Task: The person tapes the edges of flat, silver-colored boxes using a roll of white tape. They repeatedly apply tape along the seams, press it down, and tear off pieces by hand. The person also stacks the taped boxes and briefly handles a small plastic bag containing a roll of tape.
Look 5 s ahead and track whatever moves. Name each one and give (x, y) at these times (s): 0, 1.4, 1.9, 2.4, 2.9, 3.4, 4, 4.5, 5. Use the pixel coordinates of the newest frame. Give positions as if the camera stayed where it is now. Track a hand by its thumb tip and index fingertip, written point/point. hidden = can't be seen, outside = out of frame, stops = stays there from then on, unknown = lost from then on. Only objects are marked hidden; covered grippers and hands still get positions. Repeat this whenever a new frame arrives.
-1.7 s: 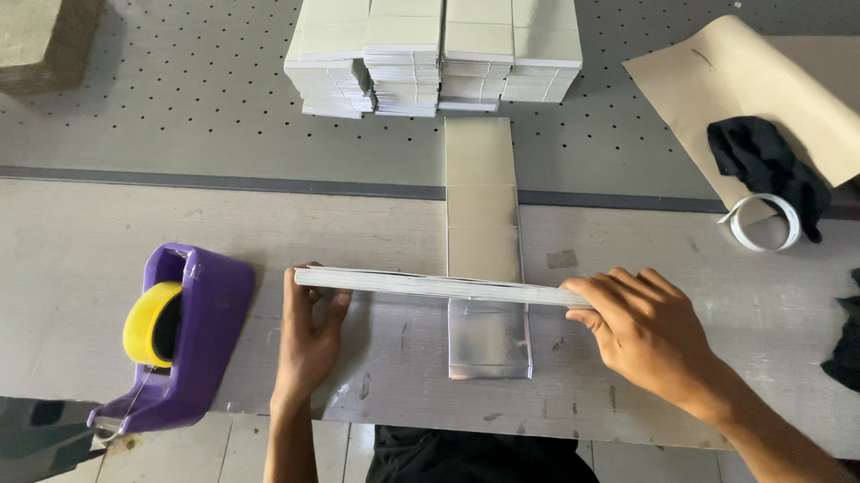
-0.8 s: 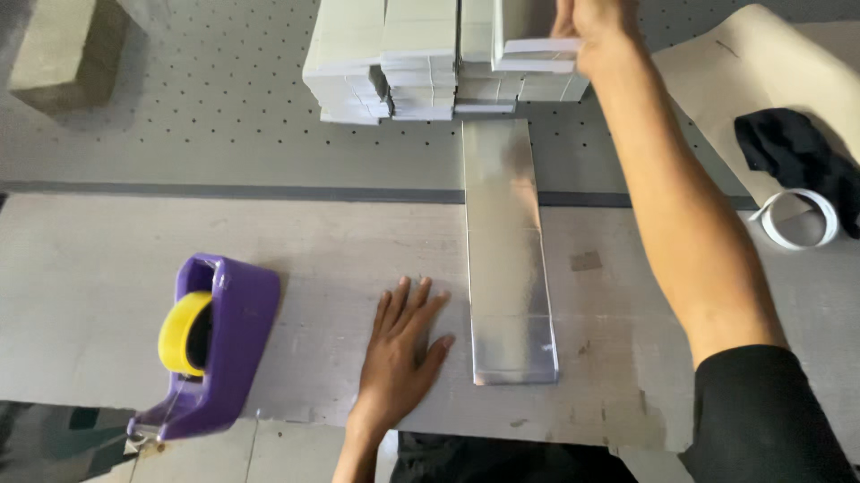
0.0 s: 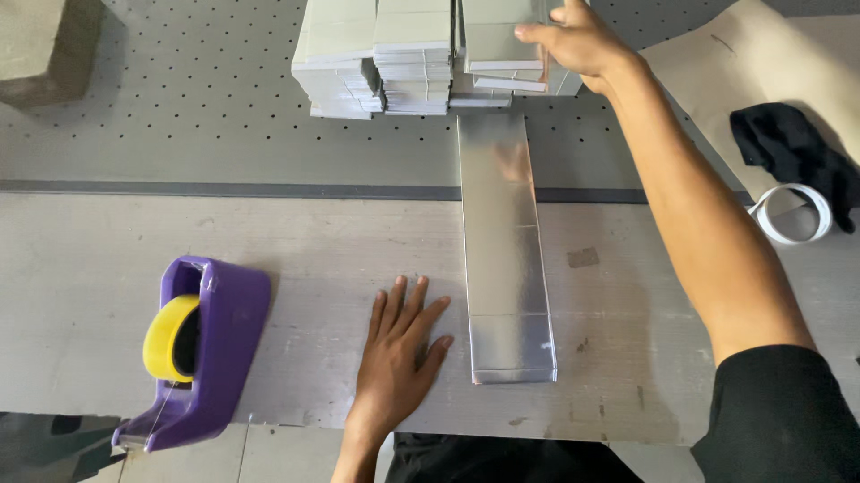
roll of white tape: hidden hidden hidden (809, 178) (543, 320) (533, 325) (515, 321) (535, 361) (581, 377)
blue-patterned clear plastic bag: hidden hidden hidden (802, 175) (547, 310) (537, 315) (516, 317) (535, 364) (579, 380)
left hand: (445, 337)/(446, 299) (450, 353)/(450, 304) (445, 351)/(448, 304) (472, 346)/(465, 307) (504, 335)/(512, 314) (497, 335)/(500, 316) (496, 342)/(478, 323) (498, 363)/(503, 355) (542, 397)/(544, 385)

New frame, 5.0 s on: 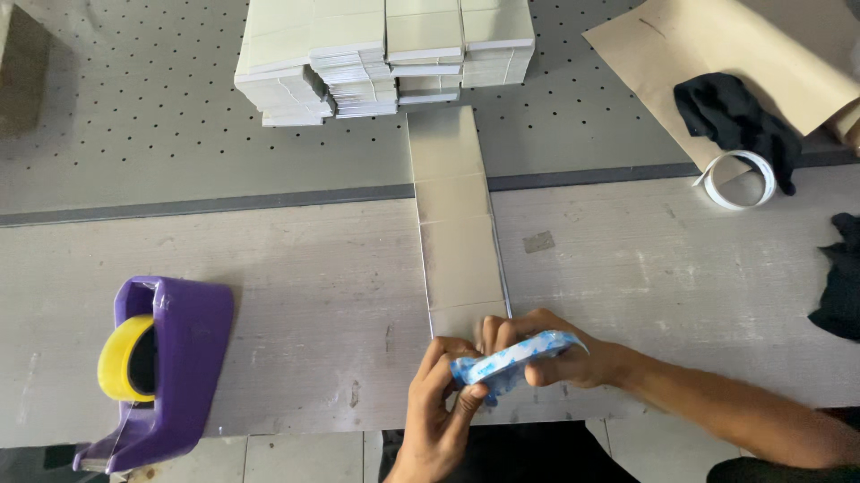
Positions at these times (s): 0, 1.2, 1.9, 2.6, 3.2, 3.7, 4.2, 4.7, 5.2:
roll of white tape: (517, 360) (402, 346) (424, 405) (441, 407) (433, 374) (475, 399) (456, 380) (383, 333) (348, 303)
blue-patterned clear plastic bag: (516, 362) (400, 348) (426, 407) (444, 410) (435, 375) (475, 402) (459, 400) (464, 377) (681, 404)
left hand: (480, 382)/(488, 371) (378, 350)/(375, 333) (381, 410)/(387, 405) (402, 401)/(404, 399) (394, 373)/(401, 369) (369, 397)/(457, 390) (432, 390)/(443, 405) (326, 350)/(356, 371) (311, 338)/(339, 316)
right hand: (530, 377)/(511, 377) (504, 441)/(500, 441) (500, 417)/(454, 343) (494, 427)/(479, 422) (499, 419)/(491, 392) (494, 366)/(497, 351) (501, 385)/(499, 380) (537, 391)/(532, 394) (716, 464)/(677, 459)

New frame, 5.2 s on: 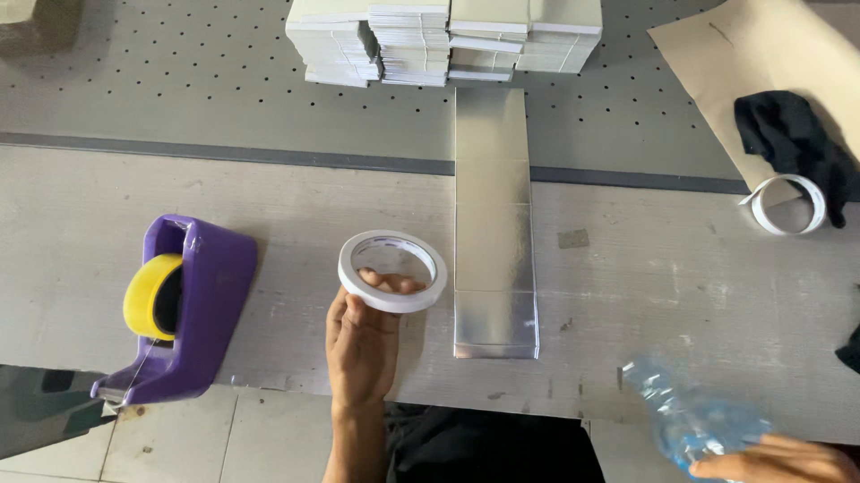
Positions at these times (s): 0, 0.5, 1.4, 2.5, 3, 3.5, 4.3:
roll of white tape: (392, 270) (441, 286) (505, 338) (501, 343) (520, 338) (575, 360) (600, 376)
left hand: (352, 298)/(382, 281) (414, 308)/(435, 288) (484, 364)/(504, 348) (467, 362)/(490, 349) (462, 347)/(487, 337) (511, 362)/(506, 427) (511, 392)/(498, 400)
right hand: (727, 481)/(686, 471) (689, 448)/(689, 420) (551, 386)/(554, 376) (540, 400)/(553, 393) (542, 430)/(549, 354) (619, 386)/(562, 352) (548, 398)/(592, 331)

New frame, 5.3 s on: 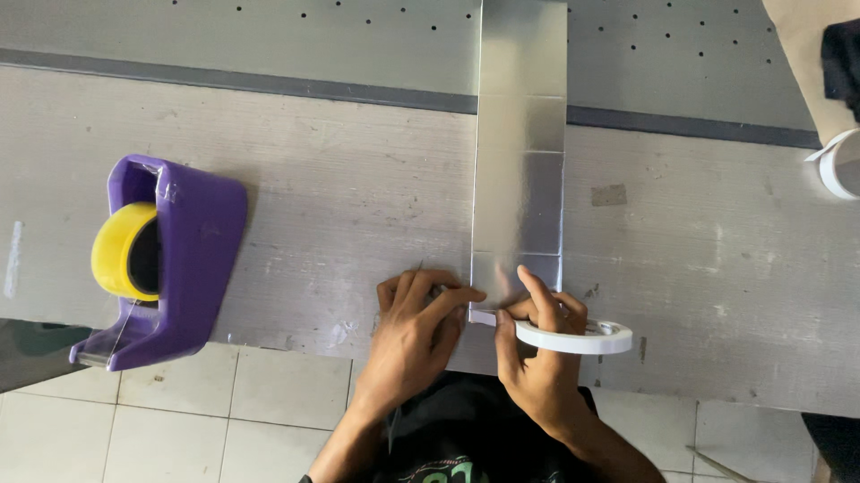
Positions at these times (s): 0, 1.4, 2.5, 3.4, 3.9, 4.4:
roll of white tape: (574, 334) (658, 344) (647, 337) stops
left hand: (461, 310)/(480, 296) (474, 312)/(489, 300) (479, 318)/(490, 300) (481, 316)/(495, 296) (489, 321)/(500, 298) (485, 309)/(496, 298)
right hand: (506, 312)/(522, 272) (585, 319)/(621, 283) (547, 311)/(592, 280) stops

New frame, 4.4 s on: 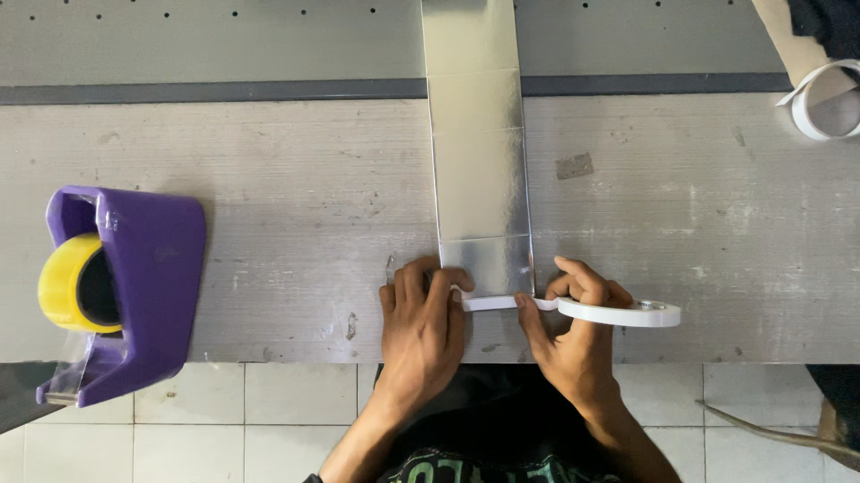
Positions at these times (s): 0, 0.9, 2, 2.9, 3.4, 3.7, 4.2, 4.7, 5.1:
roll of white tape: (619, 313) (626, 304) (664, 336) (754, 315) (800, 289) (736, 307) (649, 314) (646, 316) (622, 310)
flat silver box: (478, 141) (478, 141) (478, 142) (598, 147) (640, 108) stops
left hand: (453, 300)/(464, 287) (532, 292)/(552, 236) (506, 316)/(520, 269) (603, 350)/(640, 324) (490, 329)/(463, 260) (485, 318)/(470, 252) (483, 314)/(464, 248) (486, 313)/(469, 250) (490, 315)/(458, 248)
right hand: (522, 296)/(562, 262) (555, 293)/(559, 261) (590, 344)/(598, 340) (688, 303)/(680, 307) (703, 262)/(742, 241) (651, 299)/(674, 256) (566, 328)/(583, 274) (560, 319)/(586, 270) (565, 334)/(562, 275)

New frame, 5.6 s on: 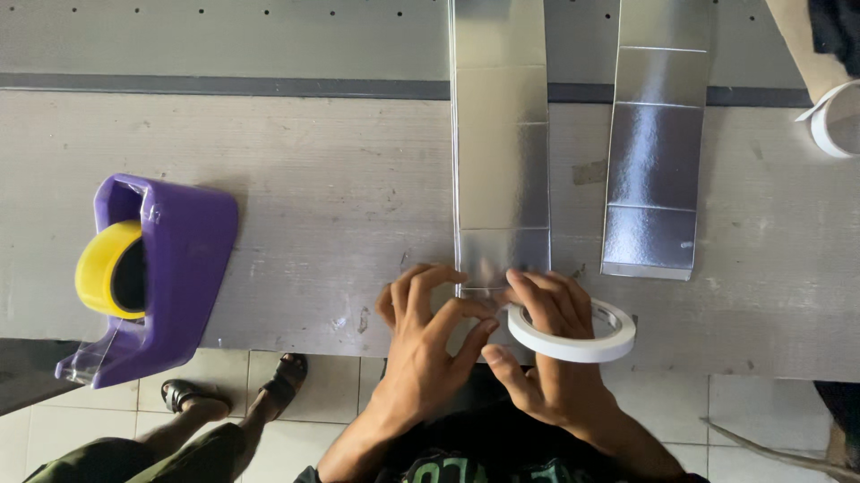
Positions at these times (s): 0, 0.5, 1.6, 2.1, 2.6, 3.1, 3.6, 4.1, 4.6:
roll of white tape: (571, 329) (596, 290) (558, 283) (653, 307) (642, 301) (638, 299) (641, 295) (642, 303) (765, 419)
left hand: (495, 322)/(485, 314) (427, 303)/(463, 282) (462, 294)/(474, 280) (463, 294)/(475, 281) (465, 293)/(477, 280) (496, 283)/(476, 274) (477, 282)/(481, 266) (540, 298)/(553, 229) (554, 287)/(552, 227)
right hand: (492, 349)/(511, 277) (512, 286)/(533, 247) (479, 288)/(487, 241) (578, 289)/(603, 253) (539, 290)/(595, 251) (533, 290)/(589, 247) (546, 289)/(591, 247) (567, 289)/(583, 251) (669, 398)/(705, 416)

